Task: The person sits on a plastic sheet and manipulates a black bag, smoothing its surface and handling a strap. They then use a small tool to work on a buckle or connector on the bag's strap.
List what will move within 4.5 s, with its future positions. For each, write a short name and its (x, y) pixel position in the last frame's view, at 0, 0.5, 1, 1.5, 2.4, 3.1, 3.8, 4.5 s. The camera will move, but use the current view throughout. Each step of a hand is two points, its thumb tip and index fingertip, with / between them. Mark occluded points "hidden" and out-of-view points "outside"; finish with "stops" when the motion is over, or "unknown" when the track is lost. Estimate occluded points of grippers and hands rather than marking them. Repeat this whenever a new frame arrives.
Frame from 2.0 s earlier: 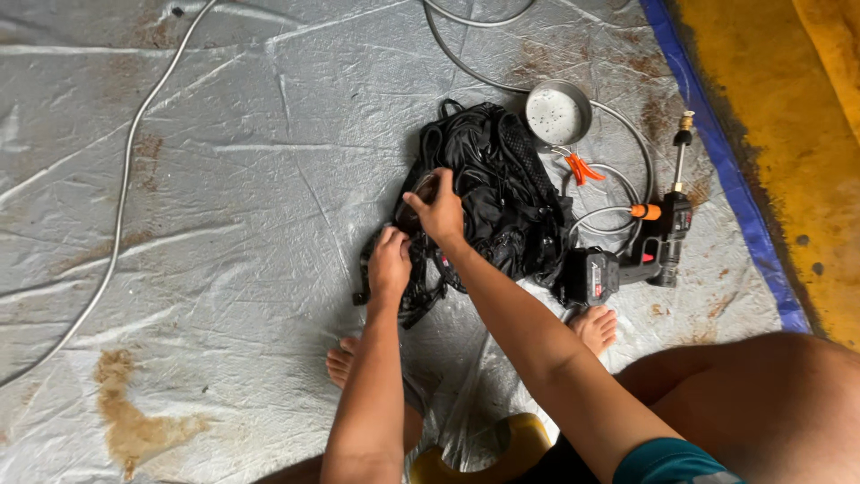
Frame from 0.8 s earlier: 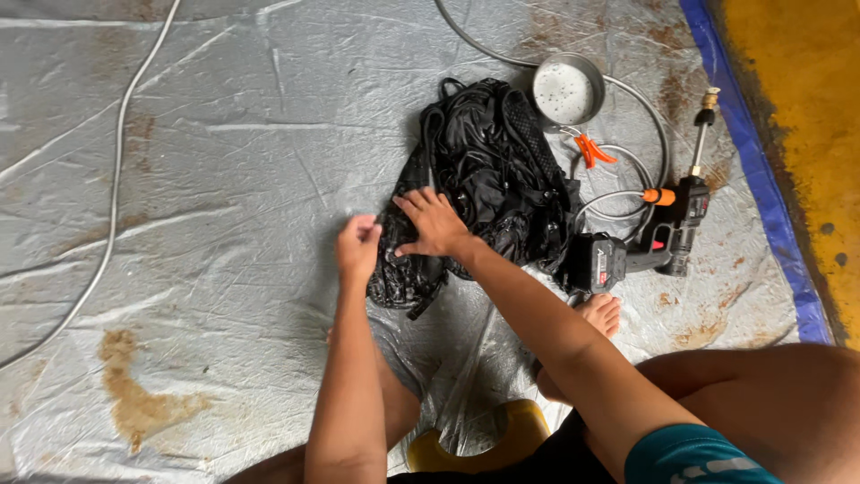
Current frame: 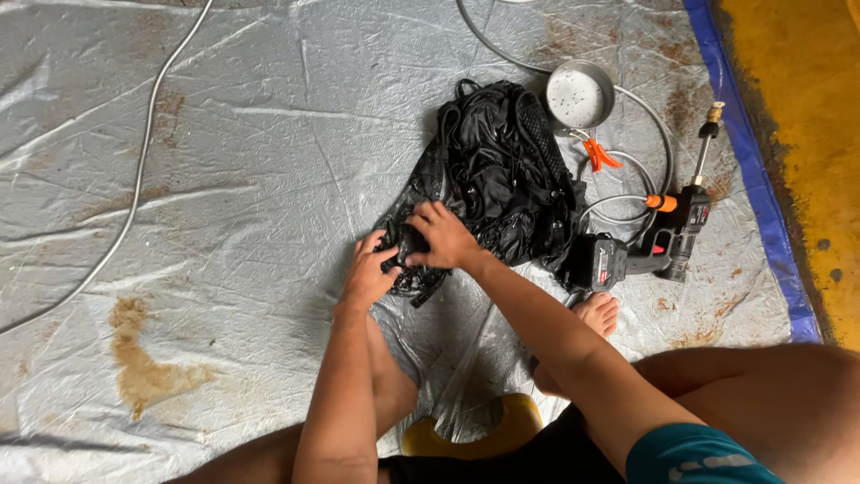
left hand: (400, 272)/(399, 249) (388, 274)/(387, 233) (390, 272)/(395, 239) (391, 270)/(395, 230) (403, 284)/(395, 230) (410, 279)/(396, 227) (408, 282)/(397, 230) (409, 282)/(396, 235)
right hand: (406, 265)/(407, 222) (401, 279)/(403, 228) (403, 252)/(396, 237) (402, 230)/(411, 227) (431, 294)/(406, 248) (426, 260)/(413, 224) (421, 270)/(405, 248) (420, 281)/(400, 243)

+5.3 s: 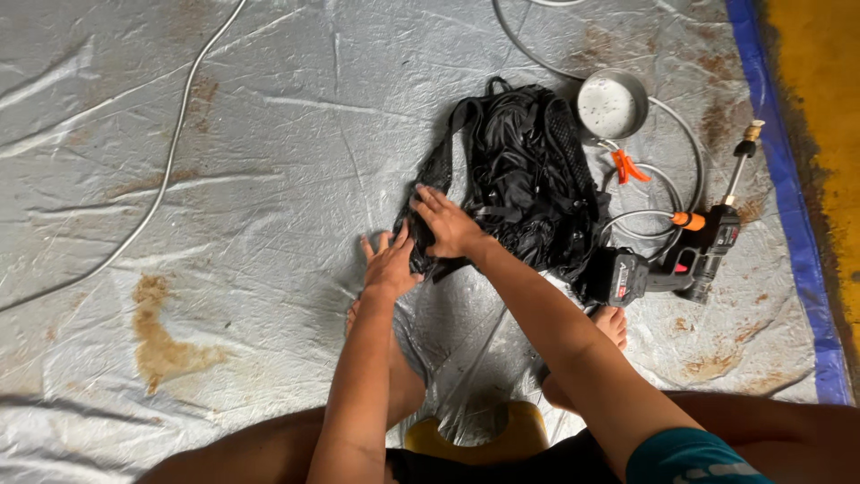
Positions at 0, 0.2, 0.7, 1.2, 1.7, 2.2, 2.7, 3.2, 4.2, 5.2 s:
left hand: (421, 278)/(412, 244) (420, 283)/(414, 236) (420, 281)/(413, 237) (423, 282)/(414, 234) (426, 281)/(418, 228) (425, 281)/(419, 229) (425, 280)/(420, 228) (426, 277)/(420, 226) (429, 278)/(422, 229) (430, 279)/(422, 233)
right hand: (428, 255)/(411, 202) (438, 282)/(416, 236) (438, 288)/(418, 233) (439, 291)/(423, 243) (441, 259)/(439, 233) (448, 264)/(440, 224) (449, 263)/(438, 228) (441, 265)/(434, 231) (459, 259)/(450, 242) (443, 271)/(439, 261)

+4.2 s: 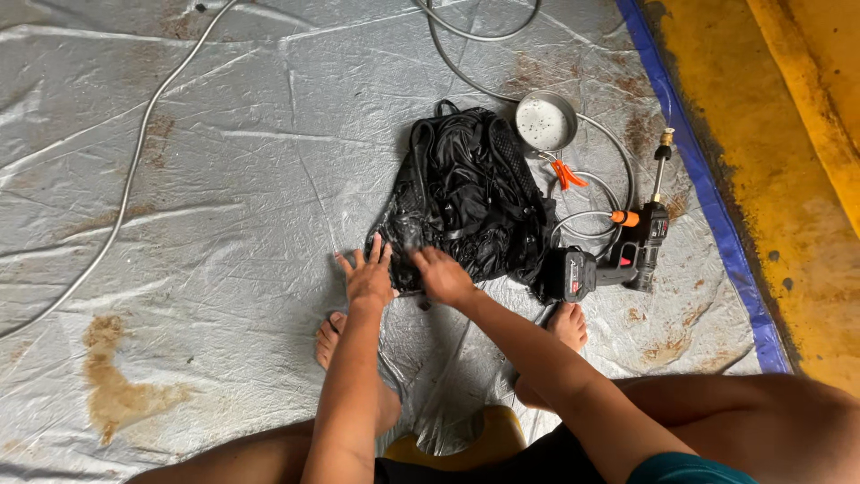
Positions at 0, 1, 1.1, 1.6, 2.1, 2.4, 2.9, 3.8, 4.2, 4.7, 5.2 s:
black backpack: (468, 202) (468, 201) (470, 199) (470, 199) (471, 199) (473, 199) (466, 202) (467, 204) (475, 215) (472, 218) (481, 224)
brown scrub brush: (414, 238) (413, 240) (411, 230) (408, 227) (402, 214) (406, 207) (416, 196) (434, 228) (462, 249) (422, 218) (453, 230)
left hand: (397, 293)/(386, 246) (398, 293)/(387, 249) (399, 292)/(387, 246) (399, 292)/(387, 248) (399, 291)/(389, 244) (400, 293)/(389, 246) (394, 284)/(400, 250) (401, 298)/(392, 285) (426, 260)/(411, 229) (437, 286)/(422, 263) (418, 261)/(408, 238)
right hand: (425, 272)/(414, 256) (410, 285)/(405, 276) (402, 262)/(402, 254) (397, 240)/(403, 224) (406, 250)/(403, 222) (404, 242)/(404, 219) (390, 217)/(413, 199) (424, 235)/(431, 219) (450, 254)/(458, 237) (416, 235)/(414, 215) (449, 246)/(445, 218)

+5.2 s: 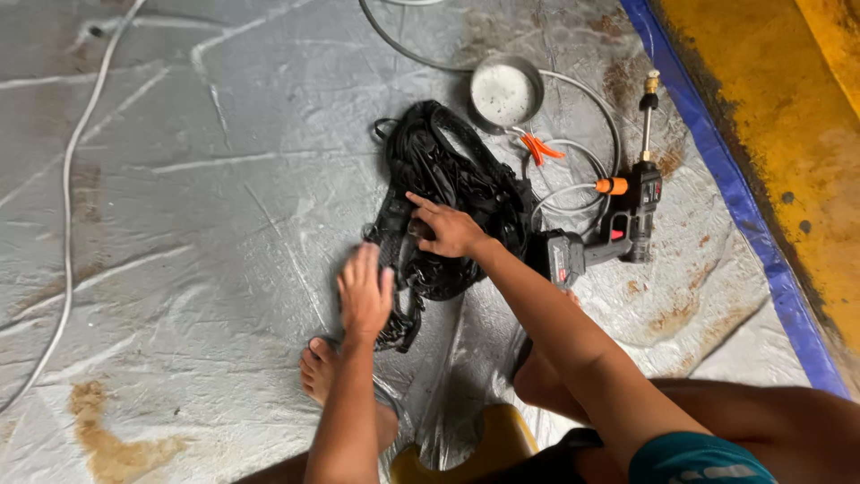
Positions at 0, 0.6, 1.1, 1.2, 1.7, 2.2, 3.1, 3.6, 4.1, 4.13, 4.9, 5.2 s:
black backpack: (450, 215) (444, 218) (442, 217) (440, 218) (436, 210) (434, 209) (446, 208) (444, 210) (437, 214) (439, 212) (444, 238) (443, 241)
brown scrub brush: (422, 227) (499, 103) (494, 101) (491, 91) (381, 200) (377, 231) (394, 212) (364, 222) (406, 192) (408, 190) (382, 206) (398, 210)
left hand: (388, 269)/(375, 244) (394, 267)/(380, 233) (395, 268)/(381, 234) (395, 268)/(381, 233) (391, 280)/(379, 253) (388, 286)/(374, 256) (392, 282)/(367, 264) (391, 282)/(368, 264) (396, 237)/(387, 202) (391, 239)/(387, 202) (366, 287)/(365, 268) (369, 297)/(364, 276)
right hand: (420, 245)/(411, 215) (490, 119)/(499, 87) (491, 119)/(496, 97) (489, 109)/(499, 87) (383, 208)/(377, 194) (388, 242)/(366, 223) (404, 229)/(382, 209) (383, 228)/(351, 224) (413, 210)/(413, 184) (413, 214)/(412, 186) (389, 228)/(384, 200) (407, 229)/(395, 204)

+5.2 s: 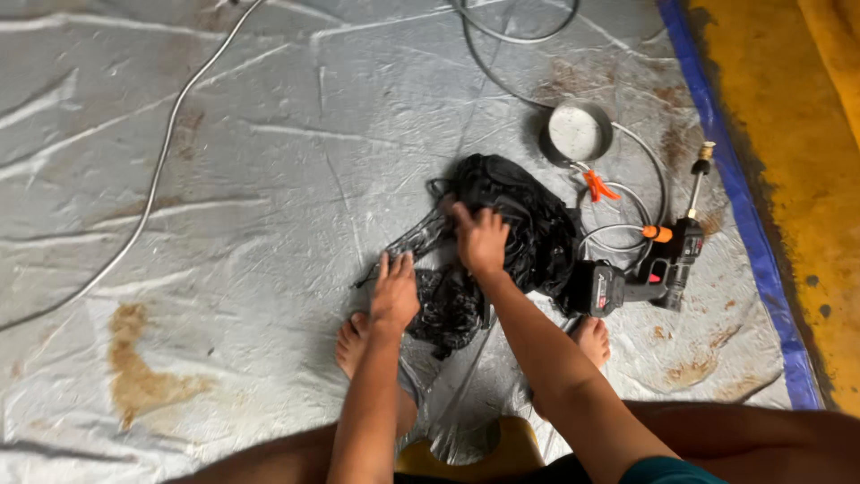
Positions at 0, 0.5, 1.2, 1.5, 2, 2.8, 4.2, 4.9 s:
brown scrub brush: (456, 212) (416, 244) (467, 193) (448, 202) (472, 188) (439, 218) (452, 208) (499, 213)
left hand: (413, 285)/(411, 265) (417, 292)/(410, 265) (417, 293)/(411, 264) (418, 295)/(411, 266) (462, 239)/(451, 194) (464, 268)/(469, 244) (446, 240)/(435, 189) (470, 259)/(455, 255)
right hand: (458, 232)/(455, 206) (424, 257)/(409, 241) (459, 215)/(455, 188) (453, 216)/(440, 192) (471, 204)/(483, 182) (437, 229)/(436, 225) (458, 228)/(459, 202) (493, 226)/(505, 215)

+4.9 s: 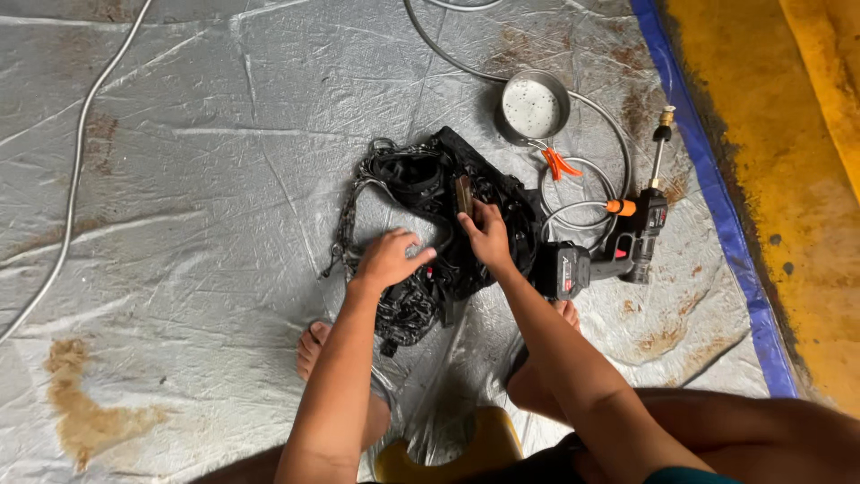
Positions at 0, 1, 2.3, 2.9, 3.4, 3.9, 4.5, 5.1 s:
black backpack: (443, 229) (449, 218) (448, 225) (469, 276) (468, 261) (466, 271) (462, 297) (462, 267)
brown scrub brush: (465, 198) (471, 254) (490, 282) (541, 317) stops
left hand: (433, 254)/(419, 250) (407, 275)/(406, 268) (438, 176)/(433, 184) (464, 190)/(480, 202) (458, 171)/(474, 195) (470, 180)/(479, 208) (494, 204)/(495, 239) (454, 193)/(467, 222)
right hand: (458, 214)/(471, 200) (471, 274)/(482, 246) (490, 258)/(494, 243) (485, 230)/(483, 197) (490, 196)/(471, 161) (510, 211)/(504, 174) (527, 223)/(532, 186) (538, 220)/(531, 187)

